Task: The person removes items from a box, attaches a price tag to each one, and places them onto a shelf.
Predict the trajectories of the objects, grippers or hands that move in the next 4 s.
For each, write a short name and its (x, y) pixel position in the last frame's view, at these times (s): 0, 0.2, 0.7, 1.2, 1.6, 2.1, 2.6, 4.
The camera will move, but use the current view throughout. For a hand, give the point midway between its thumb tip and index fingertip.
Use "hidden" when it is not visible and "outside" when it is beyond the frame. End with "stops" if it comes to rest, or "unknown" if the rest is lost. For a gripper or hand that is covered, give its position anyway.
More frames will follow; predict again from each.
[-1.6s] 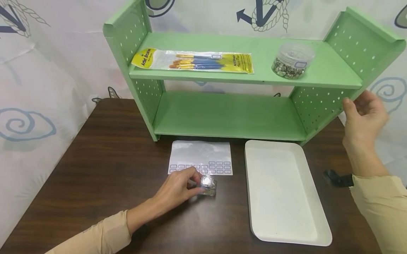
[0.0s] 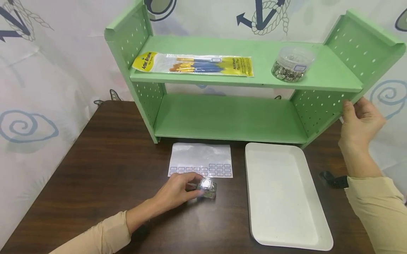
small clear glass perfume bottle: (207, 188) (206, 187) (207, 156) (211, 128) (214, 124) stops
left hand: (199, 187) (198, 184) (199, 155) (204, 127) (205, 120) (206, 119) (206, 119) (188, 124)
right hand: (340, 98) (340, 98) (339, 98) (340, 98) (340, 98) (339, 98) (340, 98) (371, 95)

